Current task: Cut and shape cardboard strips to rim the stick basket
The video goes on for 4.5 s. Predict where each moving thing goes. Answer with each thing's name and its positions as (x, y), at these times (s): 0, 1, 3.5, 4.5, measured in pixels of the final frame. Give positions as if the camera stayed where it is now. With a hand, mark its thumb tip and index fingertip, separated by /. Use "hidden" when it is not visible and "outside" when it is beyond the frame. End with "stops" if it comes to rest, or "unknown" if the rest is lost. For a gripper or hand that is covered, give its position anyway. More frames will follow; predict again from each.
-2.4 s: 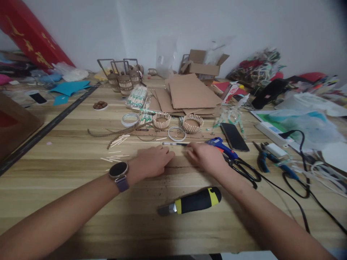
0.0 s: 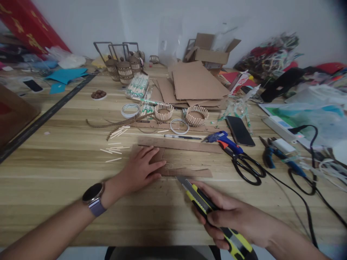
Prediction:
yellow and black utility knife: (216, 218) hidden (216, 165) (224, 167)
cardboard piece with a narrow tail: (164, 170) (160, 169) (155, 171) (158, 171)
left hand: (160, 175)/(164, 163) (165, 155)/(165, 140) (165, 159)/(169, 146) (165, 160)/(168, 146)
right hand: (204, 219)/(184, 183) (170, 172)/(168, 169) (177, 167)/(168, 171) (183, 168)/(176, 173)

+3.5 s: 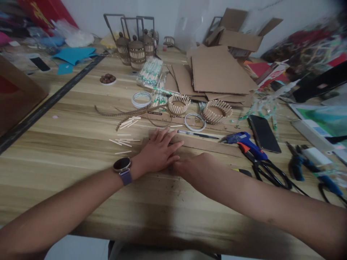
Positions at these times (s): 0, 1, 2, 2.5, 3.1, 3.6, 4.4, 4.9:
yellow and black utility knife: (239, 172) (248, 175) (261, 181) (278, 186) (268, 187) (275, 186) (287, 193) (291, 195)
cardboard piece with a narrow tail: (167, 170) (170, 170) (173, 170) (173, 170) (149, 154) stops
left hand: (178, 157)/(182, 143) (177, 157)/(181, 143) (177, 157)/(182, 143) (177, 156)/(182, 144) (190, 162)/(191, 147) stops
right hand: (192, 168)/(180, 170) (197, 169)/(189, 174) (210, 174)/(198, 176) (217, 174)/(204, 175) (209, 174)/(196, 173) (214, 175)/(196, 172) (221, 179)/(212, 182) (224, 179)/(216, 183)

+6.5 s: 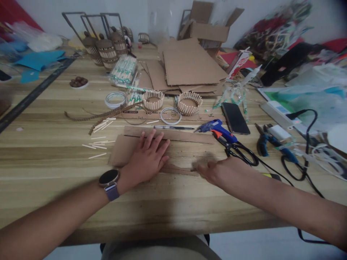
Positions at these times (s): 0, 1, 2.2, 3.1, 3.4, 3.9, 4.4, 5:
yellow and black utility knife: (269, 176) (208, 169) (213, 164) (230, 169) (236, 171) (252, 174) (258, 175) (203, 172)
cardboard piece with a narrow tail: (127, 153) (127, 152) (118, 154) (126, 153) stops
left hand: (167, 156)/(168, 142) (165, 153)/(168, 140) (142, 135)/(152, 132) (165, 155)/(165, 140) stops
right hand: (218, 169)/(206, 171) (209, 171)/(211, 170) (169, 162)/(163, 167) (188, 165)/(174, 166) (193, 167)/(183, 170) (199, 169)/(193, 172) (206, 169)/(199, 172) (222, 170)/(211, 174)

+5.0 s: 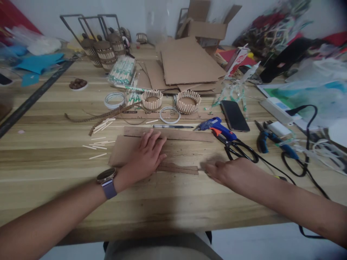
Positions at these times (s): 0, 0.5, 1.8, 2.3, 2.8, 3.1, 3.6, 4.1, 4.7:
yellow and black utility knife: (203, 170) (187, 170) (207, 162) (203, 160) (201, 156) (204, 157) (210, 157) (219, 156) (176, 167)
cardboard piece with a narrow tail: (127, 152) (126, 153) (147, 171) (145, 171) (142, 173) (143, 174) (145, 173) (147, 172) (148, 171)
left hand: (165, 154)/(166, 139) (162, 150)/(166, 136) (159, 153)/(159, 136) (159, 154)/(162, 139) (154, 159)/(160, 156) (154, 160)/(161, 158) (155, 160)/(162, 158) (155, 159)/(161, 158) (156, 157)/(161, 157)
right hand: (222, 167)/(211, 172) (190, 172)/(189, 168) (162, 167)/(160, 168) (163, 166)/(158, 168) (163, 167)/(157, 173) (167, 166)/(162, 172) (171, 166)/(168, 170) (178, 163)/(172, 167) (178, 168)/(180, 168)

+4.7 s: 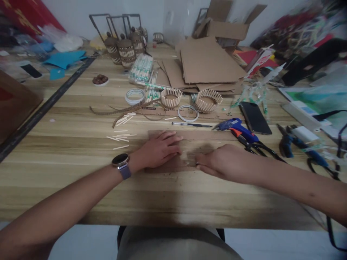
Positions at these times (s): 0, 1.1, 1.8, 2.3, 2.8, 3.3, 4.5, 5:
yellow and black utility knife: (196, 165) hidden (216, 157) (219, 159) (183, 165) (217, 161) (214, 160) (208, 163)
cardboard piece with a narrow tail: (167, 166) (157, 168) (155, 169) (157, 169) (164, 168) (153, 168) stops
right hand: (199, 165)/(199, 166) (175, 162)/(171, 167) (172, 162)/(168, 168) (177, 165)/(173, 168) (191, 164)/(185, 163) (169, 163)/(165, 169) (170, 162)/(164, 167) (164, 171)/(162, 169)

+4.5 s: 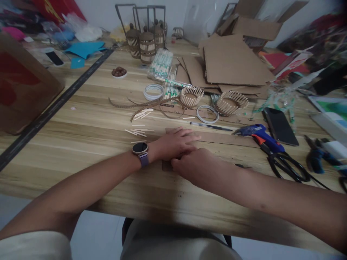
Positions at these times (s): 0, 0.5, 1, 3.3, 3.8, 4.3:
yellow and black utility knife: (240, 166) (231, 169) (260, 168) (227, 168) (248, 170) (272, 172)
cardboard piece with a narrow tail: (168, 166) (166, 166) (177, 166) (165, 166) (178, 166) (180, 165)
right hand: (188, 163)/(180, 167) (182, 171)/(178, 169) (210, 165)/(199, 164) (184, 167)/(177, 168) unknown

